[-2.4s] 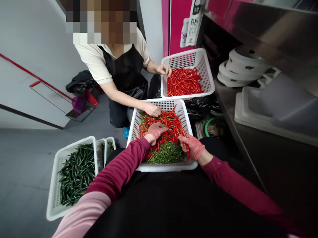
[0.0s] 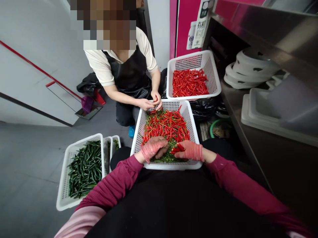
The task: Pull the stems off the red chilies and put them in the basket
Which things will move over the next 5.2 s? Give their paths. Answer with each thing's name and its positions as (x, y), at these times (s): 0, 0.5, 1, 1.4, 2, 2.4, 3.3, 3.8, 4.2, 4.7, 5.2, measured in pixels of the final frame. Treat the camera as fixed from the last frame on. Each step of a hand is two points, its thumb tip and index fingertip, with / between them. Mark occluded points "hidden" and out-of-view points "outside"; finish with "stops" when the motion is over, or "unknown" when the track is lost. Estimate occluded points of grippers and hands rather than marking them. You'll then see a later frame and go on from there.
bunch of red chilies: (178, 149) (179, 154) (178, 161) (194, 141) (185, 137) (184, 149) (181, 143) (178, 143) (186, 141) (183, 143) (182, 152)
left hand: (169, 143)/(167, 151) (177, 154)/(177, 154) (176, 150)/(171, 159) (174, 134)/(169, 133) (180, 141)/(177, 146) (182, 156)/(179, 157) (167, 139)/(164, 140) (171, 135)/(168, 140) (174, 143)/(171, 147) (177, 150)/(177, 143) unknown
right hand: (174, 157)/(178, 156) (178, 163)/(181, 162) (179, 169)/(177, 168) (187, 137)/(189, 141) (179, 132)/(181, 135) (177, 141)/(180, 144) (174, 136)/(175, 138) (169, 143)/(172, 144) (177, 142)/(177, 143) (174, 141)/(175, 140) (174, 150)/(174, 148)

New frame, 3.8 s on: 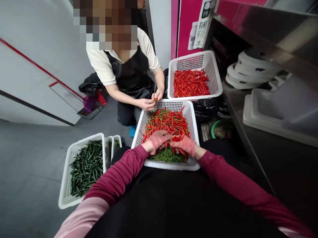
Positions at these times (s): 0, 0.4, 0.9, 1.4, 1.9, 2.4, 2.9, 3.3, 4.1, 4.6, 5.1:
bunch of red chilies: (179, 143) (186, 141) (183, 143) (183, 153) (187, 146) (174, 142) (180, 148) (193, 141) (182, 142) (182, 140) (195, 141)
left hand: (171, 135)/(168, 140) (174, 144)/(171, 148) (178, 151)/(177, 143) unknown
right hand: (170, 143)/(172, 144) (177, 143)/(177, 143) (175, 141)/(175, 140) (174, 151)/(175, 148) (181, 140)/(182, 141) (166, 148)/(167, 142) (172, 151)/(174, 152) (185, 139)/(183, 139) (174, 141)/(175, 139) (175, 143)/(176, 138) (188, 138)/(184, 133)

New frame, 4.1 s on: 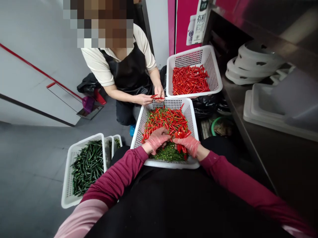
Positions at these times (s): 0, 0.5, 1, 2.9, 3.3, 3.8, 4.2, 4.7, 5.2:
bunch of red chilies: (181, 141) (181, 138) (195, 139) (196, 115) hidden hidden hidden hidden hidden
right hand: (173, 140)/(175, 137) (175, 142)/(175, 137) (187, 137)/(184, 131) (190, 107)/(189, 109) (189, 96)/(190, 99) (167, 153)/(168, 154) (179, 143)/(180, 142) (171, 141)/(172, 142) unknown

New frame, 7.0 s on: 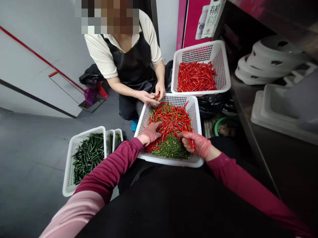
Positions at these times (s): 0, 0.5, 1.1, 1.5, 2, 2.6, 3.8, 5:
bunch of red chilies: (189, 141) (190, 142) (186, 137) (174, 139) (179, 144) (189, 142) (175, 141) (185, 149)
left hand: (162, 135)/(163, 128) (165, 142)/(166, 141) (164, 139)/(165, 138) (172, 135)/(169, 139) (176, 147)/(171, 152) (170, 140)/(169, 137) (172, 138)/(167, 141) (173, 135)/(175, 140)
right hand: (182, 137)/(180, 138) (182, 135)/(183, 136) (178, 138)/(179, 137) (167, 143)/(169, 141) (175, 141)/(176, 140) (185, 135)/(182, 134) (172, 136)/(172, 136) (176, 143)/(181, 146)

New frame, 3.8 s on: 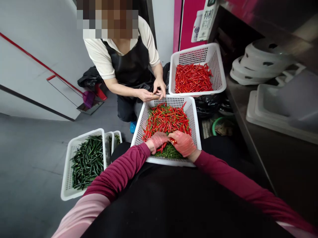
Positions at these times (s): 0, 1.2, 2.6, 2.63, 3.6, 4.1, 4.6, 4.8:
bunch of red chilies: (173, 141) (184, 149) (187, 145) (188, 145) (167, 140) (172, 138) (172, 139) (174, 144)
few red chilies with stems: hidden hidden hidden hidden hidden hidden (158, 140) (162, 146)
left hand: (171, 139)/(166, 141) (171, 135)/(174, 140) (163, 141)/(164, 141) (164, 140)/(165, 140) (160, 143)/(161, 140) (153, 142)/(157, 142) (163, 132)/(162, 135) (167, 135)/(166, 137)
right hand: (171, 137)/(171, 136) (175, 143)/(180, 146) (181, 139)/(182, 137) (181, 139)/(181, 137) (165, 145)/(168, 142) (169, 141)/(168, 139) (165, 137)/(166, 136) (166, 137)/(167, 140)

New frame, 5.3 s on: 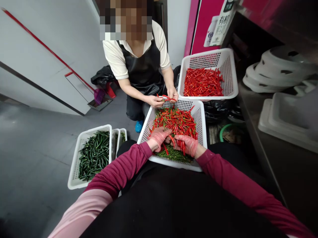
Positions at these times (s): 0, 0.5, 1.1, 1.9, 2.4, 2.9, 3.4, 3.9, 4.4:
bunch of red chilies: (181, 144) (185, 144) (182, 146) (179, 136) (204, 97) hidden hidden hidden hidden
bunch of red chilies: hidden hidden hidden hidden hidden hidden (163, 143) (171, 146) (178, 143)
left hand: (172, 130)/(172, 134) (168, 137)/(170, 130) (175, 136)/(174, 136) (173, 138)/(168, 139) (163, 151)/(163, 142) (163, 150)/(164, 145) (168, 136)/(166, 137) (172, 133)/(169, 138) (170, 137)/(166, 140)
right hand: (174, 138)/(174, 139) (180, 140)/(181, 141) (176, 142)/(174, 141) (172, 139)/(173, 135) (205, 87)/(204, 91) (175, 151)/(175, 150) (164, 146)/(163, 144) (173, 143)/(169, 146) (172, 140)/(174, 144)

